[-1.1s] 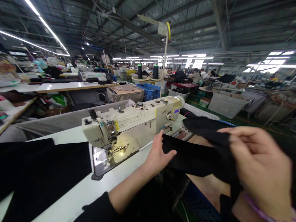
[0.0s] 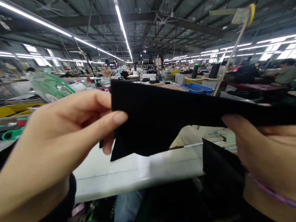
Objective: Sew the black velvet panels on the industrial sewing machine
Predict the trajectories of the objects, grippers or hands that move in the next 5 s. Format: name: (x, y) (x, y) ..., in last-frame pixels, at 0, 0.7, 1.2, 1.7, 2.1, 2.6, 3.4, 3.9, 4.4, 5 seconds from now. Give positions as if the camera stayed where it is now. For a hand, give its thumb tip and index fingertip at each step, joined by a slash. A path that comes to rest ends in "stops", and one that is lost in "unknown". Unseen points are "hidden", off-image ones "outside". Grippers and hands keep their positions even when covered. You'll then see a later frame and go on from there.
black velvet panel: (160, 117) (156, 167) (155, 165) (159, 162) (161, 162) (159, 163) (156, 162) (148, 163) (146, 176) (145, 162)
right hand: (212, 115)/(207, 114) (172, 153)/(170, 153) (170, 148)/(170, 148) (183, 150)/(183, 148) (184, 151)/(184, 149) (183, 149)/(184, 146) (179, 143)/(179, 143) (174, 151)/(176, 148) (172, 187)/(166, 187) (171, 173)/(165, 174)

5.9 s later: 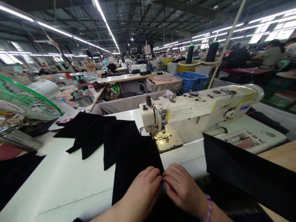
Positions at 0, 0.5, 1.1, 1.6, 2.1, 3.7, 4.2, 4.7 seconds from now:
black velvet panel: (136, 159) (135, 143) (132, 134) (120, 126) (121, 121) (124, 123) stops
black velvet panel: (247, 173) (247, 173) (247, 173) (247, 173) (238, 160) (192, 205) (136, 79) (153, 196)
left hand: (157, 182)/(163, 180) (152, 161)/(158, 156) (149, 143)/(152, 141) (127, 136)/(121, 129) (137, 119)/(136, 120) (166, 221)/(167, 189) unknown
right hand: (170, 181)/(162, 183) (161, 157)/(158, 158) (161, 157)/(156, 152) (199, 173)/(198, 160) (207, 178)/(206, 164) (220, 174)/(205, 160) unknown

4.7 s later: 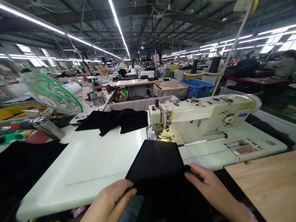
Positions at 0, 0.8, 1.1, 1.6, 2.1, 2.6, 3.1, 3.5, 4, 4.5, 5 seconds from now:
black velvet panel: (157, 170) (154, 165) (140, 165) (125, 167) (120, 169) (155, 155) (153, 156) (138, 167) (146, 159) (145, 152) (145, 138)
left hand: (135, 192)/(137, 196) (143, 155)/(145, 146) (137, 151)/(140, 150) (129, 149)/(131, 151) (127, 149)/(126, 152) (126, 151)/(118, 152) (122, 151)/(111, 154) (149, 138)/(150, 138) (153, 139)/(153, 138) (154, 135)/(154, 132) (159, 174)/(165, 164)
right hand: (185, 172)/(185, 180) (178, 150)/(177, 148) (179, 150)/(180, 148) (181, 150)/(182, 146) (182, 150)/(183, 147) (178, 146)/(178, 146) (175, 150)/(178, 149) (166, 189)/(163, 191) (173, 181)/(166, 180) (171, 175)/(165, 175) (168, 166)/(161, 164)

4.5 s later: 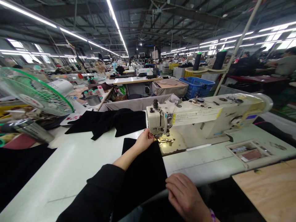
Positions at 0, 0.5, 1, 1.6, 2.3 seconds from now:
black velvet panel: (141, 173) (140, 157) (139, 136) (136, 134) (132, 141)
left hand: (152, 138)/(152, 136) (159, 186)/(165, 175) (156, 158)/(159, 152) (153, 141)/(155, 140) (152, 143)/(151, 132)
right hand: (172, 189)/(166, 189) (169, 178)/(161, 175) (162, 153)/(159, 153) (164, 164)/(159, 156) (164, 167)/(159, 160)

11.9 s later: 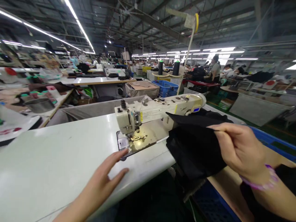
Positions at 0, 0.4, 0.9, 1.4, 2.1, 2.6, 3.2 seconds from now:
black velvet panel: (199, 145) (174, 159) (106, 119) (120, 183) (123, 166) (119, 178) (120, 184)
left hand: (124, 170)/(124, 152) (140, 156)/(137, 150) unknown
right hand: (214, 132)/(209, 129) (177, 125)/(173, 116) (164, 102)/(168, 105) (154, 187)/(152, 189) (140, 146)/(140, 148) (136, 147)/(138, 148) (144, 151)/(145, 148)

